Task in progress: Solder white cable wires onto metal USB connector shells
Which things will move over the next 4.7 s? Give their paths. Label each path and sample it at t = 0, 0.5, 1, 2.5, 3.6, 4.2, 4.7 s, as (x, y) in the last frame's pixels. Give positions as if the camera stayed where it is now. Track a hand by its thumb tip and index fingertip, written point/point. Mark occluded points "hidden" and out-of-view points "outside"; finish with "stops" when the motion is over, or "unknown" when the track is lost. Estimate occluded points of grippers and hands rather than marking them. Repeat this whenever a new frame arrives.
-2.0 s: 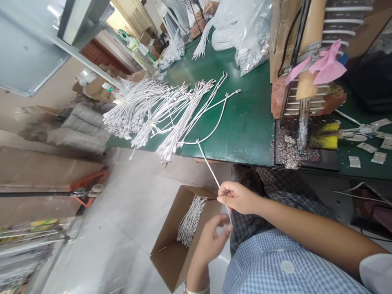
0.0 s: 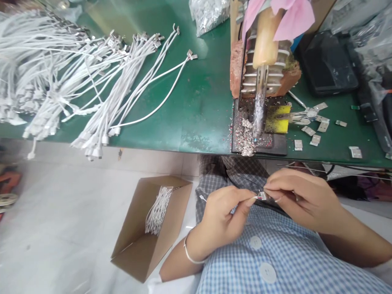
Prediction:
white cable with metal USB connector: (230, 204) (228, 205) (227, 199) (225, 165) (228, 175) (228, 177) (227, 169)
thin solder wire: (277, 200) (275, 206) (267, 185) (259, 151) (264, 164) (264, 167) (262, 159)
left hand: (252, 201)/(258, 201) (250, 201)/(257, 201) (248, 193)/(253, 192) (244, 159)/(250, 157) (248, 171)/(253, 168) (250, 171)/(253, 170) (249, 163)/(252, 162)
right hand: (270, 190)/(263, 192) (266, 195)/(262, 201) (272, 186)/(264, 187) (261, 152)/(266, 160) (264, 168)/(269, 175) (267, 170)/(271, 178) (264, 161)/(268, 168)

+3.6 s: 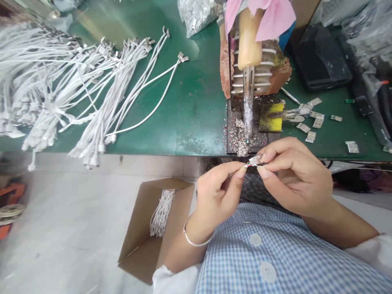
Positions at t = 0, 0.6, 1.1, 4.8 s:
left hand: (244, 173)/(248, 170) (245, 173)/(249, 171) (244, 165)/(247, 163) unknown
right hand: (259, 169)/(263, 177) (263, 171)/(266, 180) (259, 162)/(262, 170) (245, 203)/(248, 206)

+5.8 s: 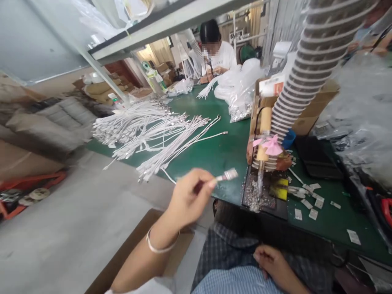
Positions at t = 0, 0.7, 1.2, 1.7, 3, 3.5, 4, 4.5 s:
white cable with metal USB connector: (178, 185) (204, 218) (207, 209) (208, 203) (207, 206) (208, 210) hidden hidden
thin solder wire: hidden (273, 242) (271, 222) (270, 211) (268, 215) (274, 227) (271, 251) (255, 252)
left hand: (214, 177)/(211, 182) (242, 235)/(246, 238) (248, 217)/(251, 220) (250, 205)/(252, 208) (248, 208)/(251, 211) (249, 216)/(252, 219) unknown

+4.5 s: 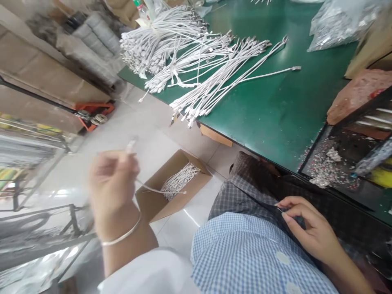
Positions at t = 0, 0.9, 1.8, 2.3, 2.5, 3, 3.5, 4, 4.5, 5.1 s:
pair of white USB cables: hidden hidden (137, 61) (248, 168) (245, 186) (249, 196) (252, 195) (267, 200) (270, 201) (271, 200)
thin solder wire: (281, 210) (277, 210) (270, 211) (247, 205) (245, 194) (266, 201) (292, 210) (326, 222) (329, 219) (328, 216)
right hand: (286, 214)/(287, 220) (282, 212)/(282, 219) (273, 212)/(276, 219) (250, 207)/(253, 211) (243, 194)/(247, 199) (244, 216)/(247, 221) (304, 228)/(303, 234) (322, 224)/(326, 218) (330, 220)/(333, 222) (329, 216)/(329, 220)

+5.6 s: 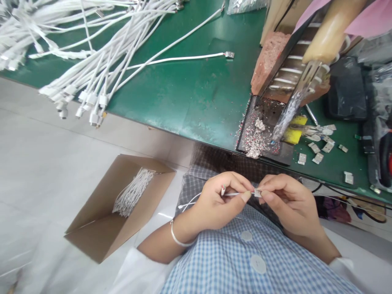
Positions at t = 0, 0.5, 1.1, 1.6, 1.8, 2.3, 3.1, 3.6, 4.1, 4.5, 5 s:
pair of white USB cables: (216, 194) (216, 194) (217, 192) (219, 181) (220, 176) (222, 169) (227, 166) (226, 167) (226, 168) (227, 166) (224, 172)
thin solder wire: (262, 192) (262, 190) (261, 187) (269, 177) (267, 170) (271, 163) (276, 157) (275, 158) (273, 160) (274, 158) (270, 166)
left hand: (252, 196)/(245, 201) (257, 196)/(246, 200) (253, 190)/(245, 195) (256, 173)/(246, 176) (256, 166)/(247, 169) (260, 159)/(251, 164) (267, 154)/(258, 159) (271, 153)/(256, 159) (266, 156)/(257, 162) (270, 153)/(258, 160) (263, 162)/(255, 168)
right hand: (263, 193)/(262, 195) (263, 190)/(261, 195) (262, 188)/(260, 191) (273, 180)/(277, 183) (270, 176)/(272, 177) (270, 168)/(275, 170) (275, 161)/(281, 165) (276, 162)/(280, 166) (272, 163)/(277, 165) (273, 162)/(279, 165) (271, 171)/(276, 174)

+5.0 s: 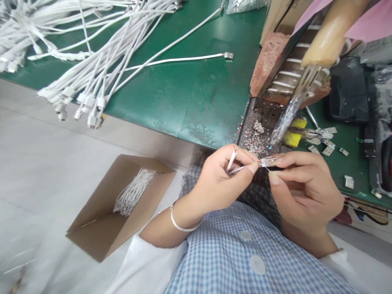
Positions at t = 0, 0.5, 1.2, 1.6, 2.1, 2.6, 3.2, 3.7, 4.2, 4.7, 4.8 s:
thin solder wire: (269, 171) (270, 175) (270, 166) (272, 160) (272, 159) (272, 159) (270, 159) (272, 159) (270, 157) (265, 164) (267, 165)
left hand: (261, 166)/(253, 173) (261, 173)/(252, 176) (261, 168)/(252, 171) (267, 162)/(256, 166) (267, 161)/(256, 165) (267, 161)/(256, 165) (265, 161)/(256, 166) (267, 160)/(257, 165) (268, 161)/(256, 165) (261, 165)/(254, 170) (261, 167)/(254, 171)
right hand: (269, 175)/(274, 179) (270, 176)/(275, 182) (271, 169)/(275, 175) (272, 163)/(277, 169) (272, 162)/(277, 167) (273, 162)/(279, 167) (272, 163)/(276, 167) (272, 163)/(279, 167) (270, 162)/(276, 165) (267, 167)/(270, 170) (269, 168)/(271, 172)

